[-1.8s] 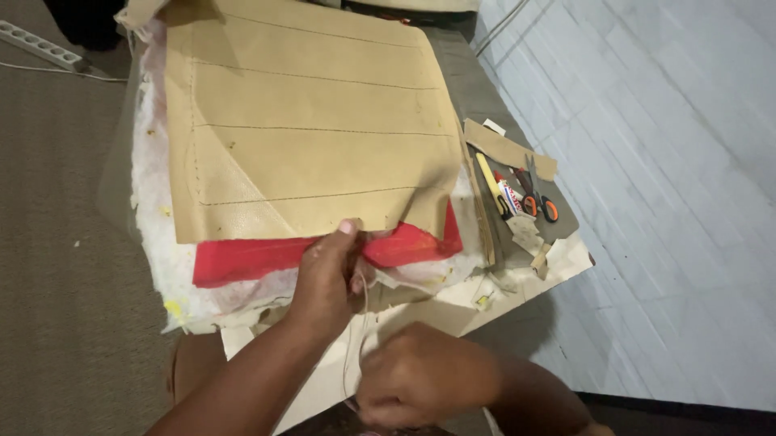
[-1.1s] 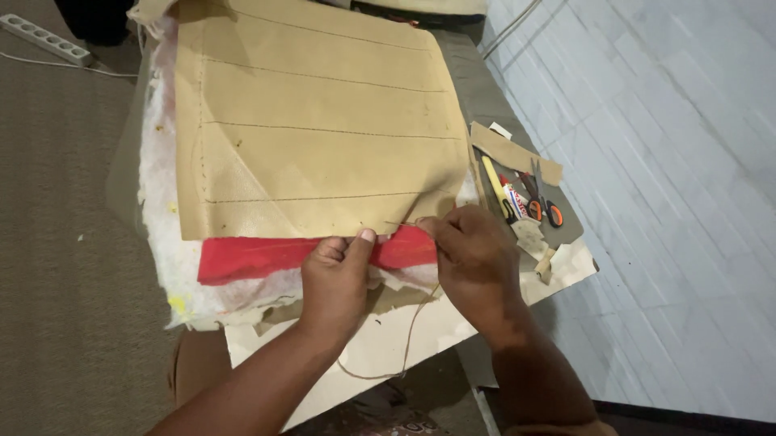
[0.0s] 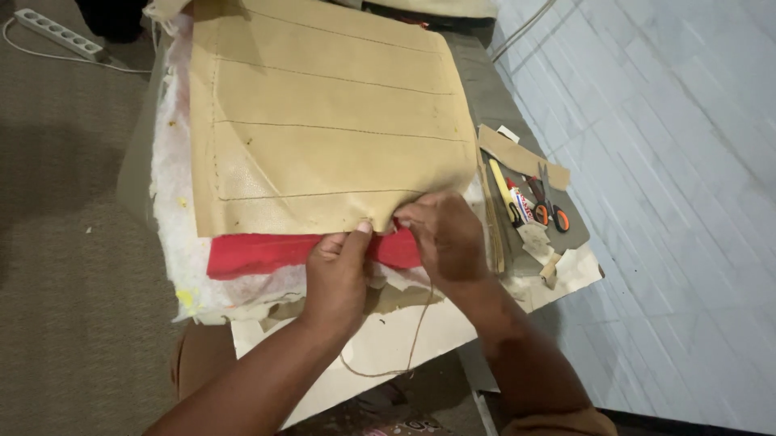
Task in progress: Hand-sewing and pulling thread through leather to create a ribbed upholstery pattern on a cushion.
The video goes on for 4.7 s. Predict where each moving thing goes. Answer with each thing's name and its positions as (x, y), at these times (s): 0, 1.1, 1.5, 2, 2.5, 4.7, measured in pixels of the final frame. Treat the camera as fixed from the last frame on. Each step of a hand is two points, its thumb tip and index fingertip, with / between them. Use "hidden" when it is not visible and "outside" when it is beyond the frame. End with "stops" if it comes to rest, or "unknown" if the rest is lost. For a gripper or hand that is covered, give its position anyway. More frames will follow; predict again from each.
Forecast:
sewing needle with brown thread: (393, 218) (372, 350) (372, 233) (417, 241) (389, 225) (319, 309)
left hand: (370, 225)/(367, 251) (345, 224)/(352, 250) (348, 225)/(346, 255) (366, 230)/(363, 252) (368, 233)/(368, 256) (344, 225)/(345, 226)
right hand: (408, 213)/(401, 213) (382, 367)/(381, 368) (360, 250)/(371, 256) (430, 250)/(416, 245) (417, 229)/(409, 236) (318, 321)/(317, 327)

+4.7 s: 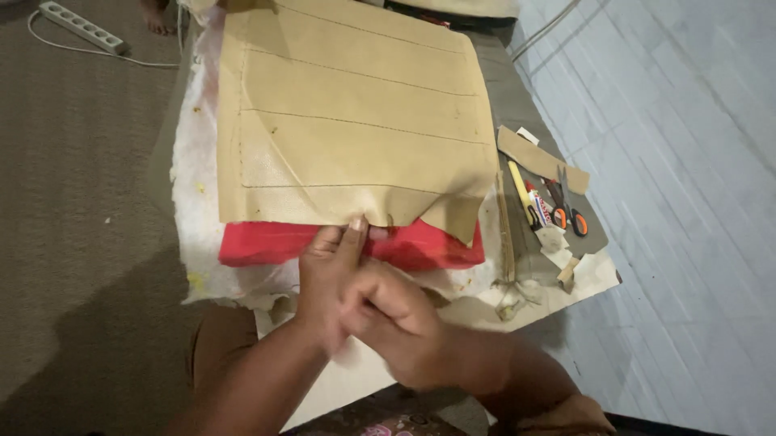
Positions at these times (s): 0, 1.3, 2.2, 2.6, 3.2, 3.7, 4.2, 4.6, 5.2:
sewing needle with brown thread: (344, 309) (402, 233) (368, 220) (364, 215) (361, 213) (363, 211) (333, 217) (306, 222) (380, 336)
left hand: (363, 225)/(364, 225) (353, 230)/(357, 242) (343, 226)/(350, 234) (323, 217)/(334, 226) (320, 215)/(336, 228) (320, 214)/(338, 231) (332, 226)/(340, 234) (332, 228)/(345, 232) (317, 217)/(318, 248)
right hand: (343, 321)/(341, 327) (423, 235)/(410, 230) (385, 219)/(382, 228) (385, 212)/(372, 214) (379, 216)/(369, 217) (367, 211)/(358, 212) (311, 206)/(313, 202) (308, 219)/(309, 214) (385, 384)/(393, 389)

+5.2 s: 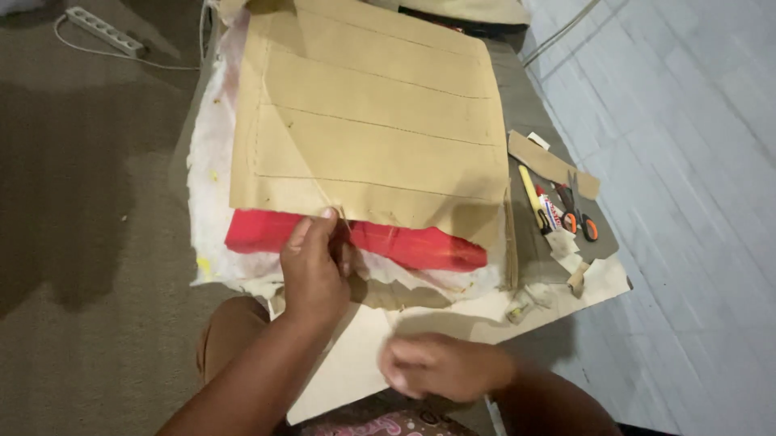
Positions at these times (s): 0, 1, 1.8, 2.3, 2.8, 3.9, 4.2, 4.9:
sewing needle with brown thread: (388, 329) (339, 212) (419, 331) (447, 219) (452, 224) (435, 211) (417, 210) (407, 297)
left hand: (329, 210)/(329, 241) (296, 217)/(338, 220) (338, 206)/(340, 221) (432, 225)/(422, 240) (426, 223)/(424, 244) (427, 222)/(428, 228) (413, 235)/(419, 244) (410, 215)/(408, 252)
right hand: (392, 376)/(400, 382) (339, 223)/(350, 227) (419, 338)/(426, 327) (466, 229)/(458, 224) (479, 232)/(467, 229) (455, 216)/(452, 211) (423, 212)/(422, 213) (420, 237)/(440, 231)

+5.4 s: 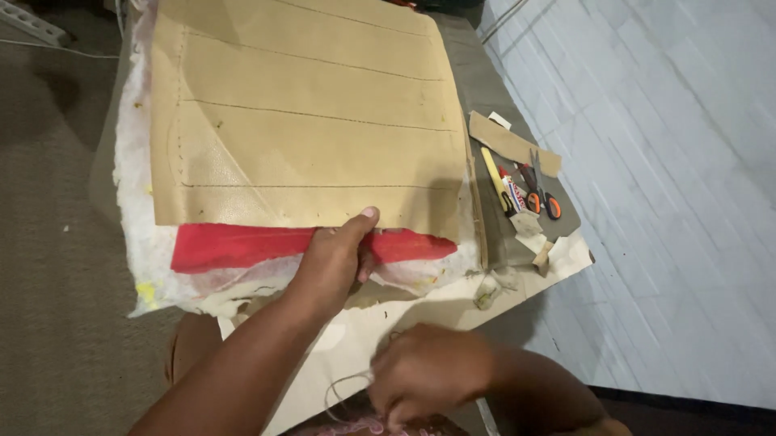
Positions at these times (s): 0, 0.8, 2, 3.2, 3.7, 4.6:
sewing needle with brown thread: (371, 373) (409, 220) (355, 218) (365, 373) (397, 223) (387, 219)
left hand: (373, 218)/(371, 258) (387, 241)/(389, 257) (368, 229)/(371, 260) (320, 211)/(350, 276) (375, 237)/(373, 268) (342, 226)/(352, 255)
right hand: (379, 412)/(384, 398) (431, 224)/(423, 227) (371, 225)/(370, 224) (380, 416)/(398, 412) (422, 227)/(416, 230) (399, 216)/(396, 221)

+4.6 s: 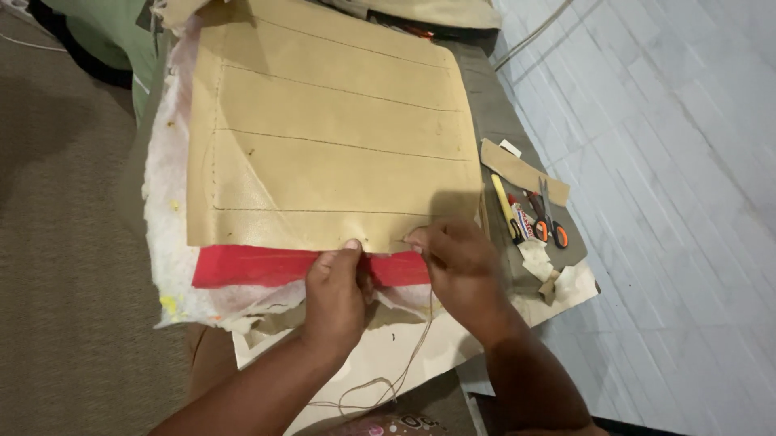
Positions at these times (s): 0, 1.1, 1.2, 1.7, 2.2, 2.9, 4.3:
sewing needle with brown thread: (401, 240) (357, 354) (367, 361) (375, 251) (439, 313) (391, 232) (370, 241)
left hand: (355, 243)/(364, 272) (373, 236)/(364, 274) (369, 238)/(361, 283) (307, 233)/(343, 278) (374, 233)/(366, 273) (371, 245)/(374, 269) (337, 236)/(353, 263)
right hand: (413, 238)/(410, 242) (336, 414)/(332, 419) (366, 414)/(363, 412) (367, 277)/(365, 284) (418, 308)/(409, 289) (420, 242)/(425, 252) (382, 235)/(372, 238)

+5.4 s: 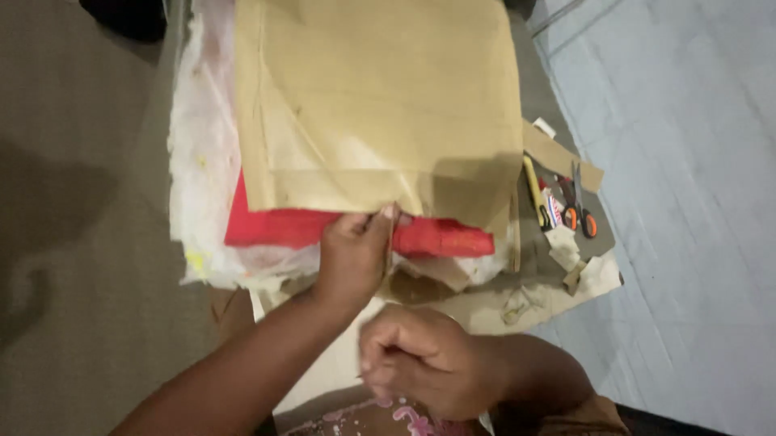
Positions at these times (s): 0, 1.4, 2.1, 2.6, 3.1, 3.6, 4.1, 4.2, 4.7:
tan stitched leather panel: (378, 104) (369, 104) (369, 101) (371, 100) (372, 99) (374, 91) (376, 95) (376, 93) (378, 87)
sewing needle with brown thread: (361, 373) (396, 197) (388, 199) (378, 194) (331, 190) (328, 188) (322, 197) (318, 179) (375, 186)
left hand: (391, 210)/(402, 217) (372, 204)/(380, 217) (352, 198)/(361, 207) (344, 195)/(355, 212) (349, 197)/(360, 212) (342, 204)/(358, 219) (352, 201)/(353, 232) (361, 205)/(346, 241) (357, 204)/(360, 215)
right hand: (372, 374)/(368, 379) (433, 207)/(418, 205) (400, 199)/(408, 210) (387, 190)/(378, 188) (366, 190)/(369, 178) (323, 190)/(326, 179) (329, 185)/(326, 194) (334, 175)/(333, 182) (408, 176)/(398, 201)

